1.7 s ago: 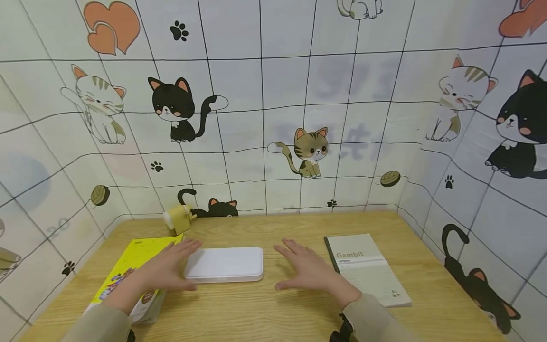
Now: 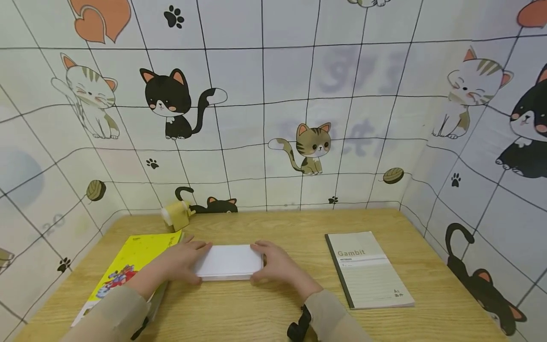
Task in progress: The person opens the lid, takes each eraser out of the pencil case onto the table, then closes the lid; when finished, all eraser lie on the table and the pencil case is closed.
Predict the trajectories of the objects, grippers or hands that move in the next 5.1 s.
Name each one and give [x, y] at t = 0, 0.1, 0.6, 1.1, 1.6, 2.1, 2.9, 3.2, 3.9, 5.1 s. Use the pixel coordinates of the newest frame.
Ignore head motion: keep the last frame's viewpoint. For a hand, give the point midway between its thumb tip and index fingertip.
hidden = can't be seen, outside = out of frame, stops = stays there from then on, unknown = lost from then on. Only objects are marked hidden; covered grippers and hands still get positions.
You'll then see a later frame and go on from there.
white pencil case with hinged lid: [228, 262] [228, 262] [228, 261] [223, 263] [223, 260] [224, 253] [226, 249] stops
left hand: [209, 262] [208, 262] [209, 262] [202, 241] [179, 223] [186, 235] [202, 244] [202, 252] stops
right hand: [254, 261] [254, 261] [253, 258] [253, 249] [255, 240] [259, 229] [265, 229] [264, 231] [266, 235] [255, 252]

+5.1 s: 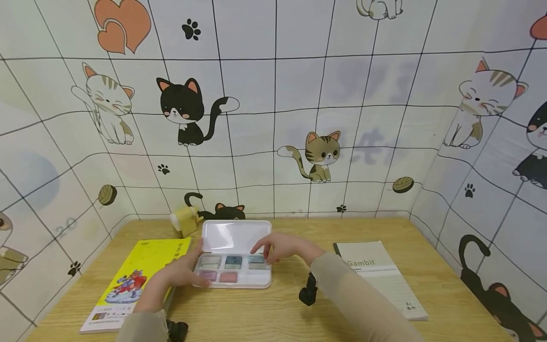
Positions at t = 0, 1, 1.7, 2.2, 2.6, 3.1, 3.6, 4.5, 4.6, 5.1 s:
gray eraser: [257, 266] [257, 266] [257, 266] [257, 266] [257, 265] [256, 265] [256, 256] [269, 249] [273, 249] [284, 245]
right hand: [264, 259] [261, 264] [261, 266] [261, 266] [260, 267] [259, 265] [260, 257] [273, 250] [276, 250] [287, 246]

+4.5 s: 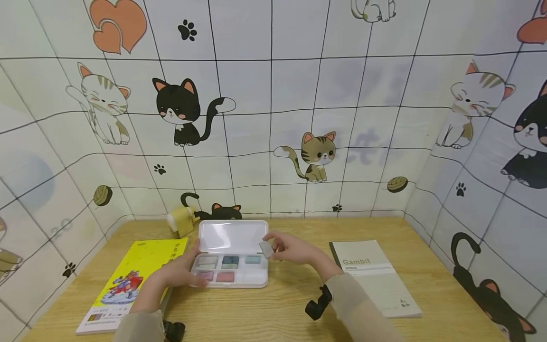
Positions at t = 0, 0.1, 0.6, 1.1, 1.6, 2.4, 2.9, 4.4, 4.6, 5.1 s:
gray eraser: [266, 249] [269, 249] [280, 245] [282, 246] [285, 248] [282, 252] [284, 254] hidden hidden hidden
right hand: [269, 249] [273, 249] [283, 246] [285, 246] [288, 249] [285, 254] [287, 257] [259, 257] stops

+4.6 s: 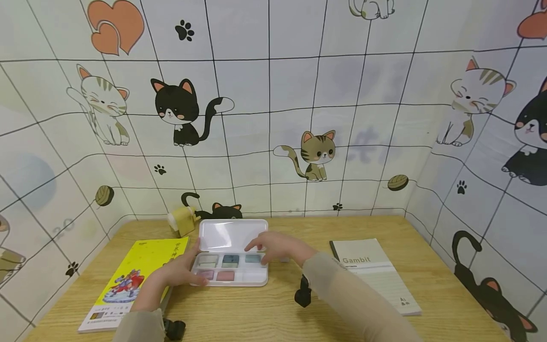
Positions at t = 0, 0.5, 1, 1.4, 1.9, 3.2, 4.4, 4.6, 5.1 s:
light blue eraser: [252, 258] [252, 258] [252, 258] [252, 259] [253, 257] [263, 247] [296, 244] [298, 246] [298, 251]
right hand: [257, 259] [257, 260] [256, 260] [256, 261] [256, 261] [266, 248] [296, 247] [299, 248] [299, 253]

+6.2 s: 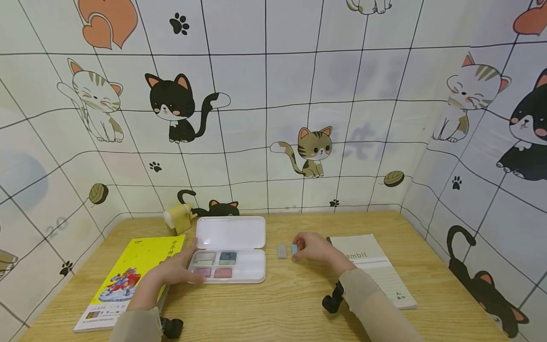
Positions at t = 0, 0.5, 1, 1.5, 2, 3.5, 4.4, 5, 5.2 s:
salmon pink eraser: [223, 273] [223, 273] [223, 273] [223, 273] [223, 273] [224, 271] [243, 259] [279, 248] [288, 248]
right hand: [295, 252] [286, 245] [260, 250] [239, 261] [229, 269] [228, 272] [246, 260] [281, 251] [290, 250]

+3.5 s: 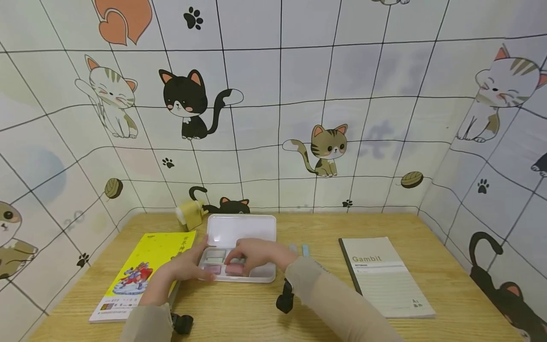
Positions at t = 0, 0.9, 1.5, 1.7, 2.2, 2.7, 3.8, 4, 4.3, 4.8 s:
salmon pink eraser: [234, 270] [254, 258] [290, 249] [299, 249] [313, 250] [318, 251] stops
right hand: [238, 271] [256, 260] [292, 252] [301, 251] [315, 252] [320, 252] [321, 253] [321, 253] [319, 246] [293, 248]

